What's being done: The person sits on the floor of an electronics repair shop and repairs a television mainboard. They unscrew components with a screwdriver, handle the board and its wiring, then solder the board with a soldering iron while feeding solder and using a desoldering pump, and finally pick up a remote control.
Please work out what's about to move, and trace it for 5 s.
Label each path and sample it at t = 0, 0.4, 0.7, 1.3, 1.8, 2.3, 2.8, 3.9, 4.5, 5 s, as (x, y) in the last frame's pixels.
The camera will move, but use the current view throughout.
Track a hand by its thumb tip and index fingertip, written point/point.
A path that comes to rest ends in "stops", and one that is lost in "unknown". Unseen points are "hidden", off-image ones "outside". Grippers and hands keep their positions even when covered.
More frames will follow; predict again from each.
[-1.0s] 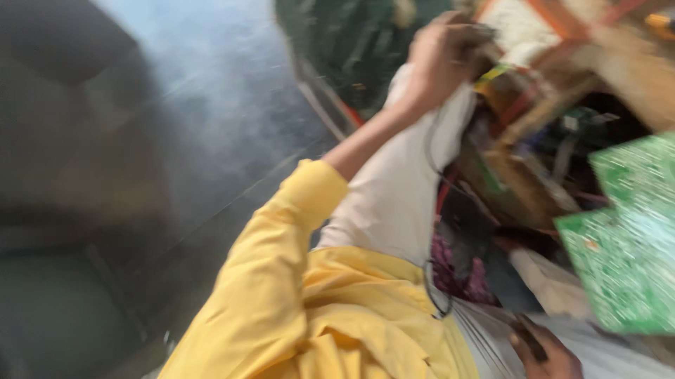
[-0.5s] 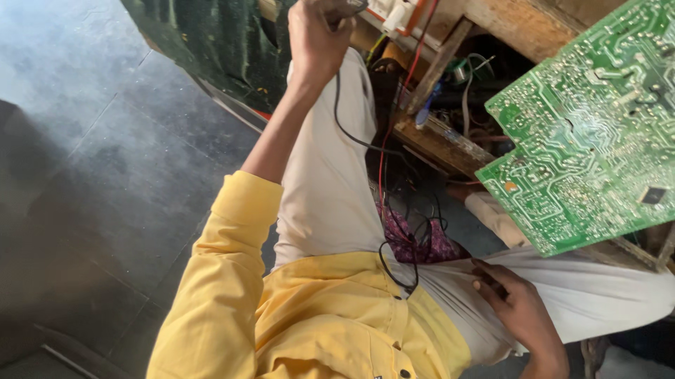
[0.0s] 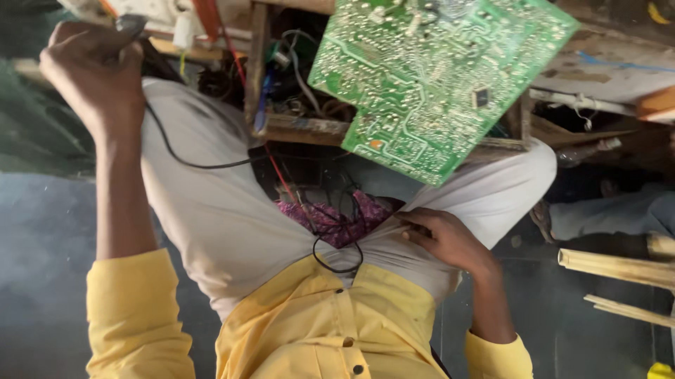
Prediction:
left hand: (131, 60)/(130, 38) (132, 50)/(129, 32) (134, 50)/(129, 27) (133, 37)/(121, 33) (124, 40)/(115, 32) (122, 37)/(108, 31) (145, 81)/(130, 84) (379, 214)/(379, 213) (368, 215)/(368, 216) (360, 213)/(360, 215)
right hand: (406, 237)/(398, 214) (404, 234)/(399, 215) (402, 235)/(399, 216) (400, 229)/(398, 214) (401, 230)/(397, 212) (400, 229)/(397, 214) (400, 230)/(397, 213) (478, 191)/(476, 183) (454, 83)/(463, 79) (468, 82)/(495, 64)

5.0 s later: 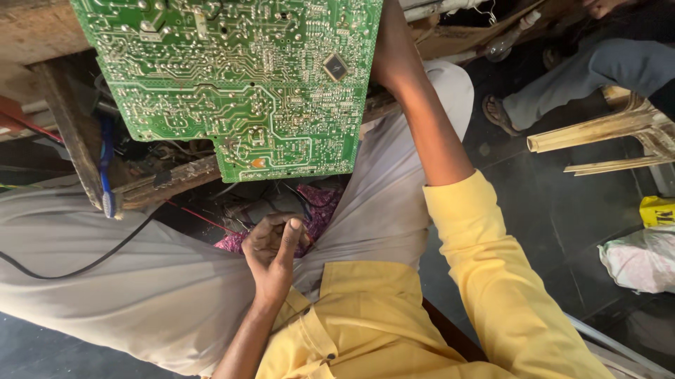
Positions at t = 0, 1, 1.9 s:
black remote control: hidden (440, 70) (347, 242)
left hand: (295, 222)/(298, 222) (297, 226)/(301, 222) (334, 249)/(340, 235)
right hand: (341, 32)/outside (499, 90)/(486, 76) (361, 268)/(349, 238)

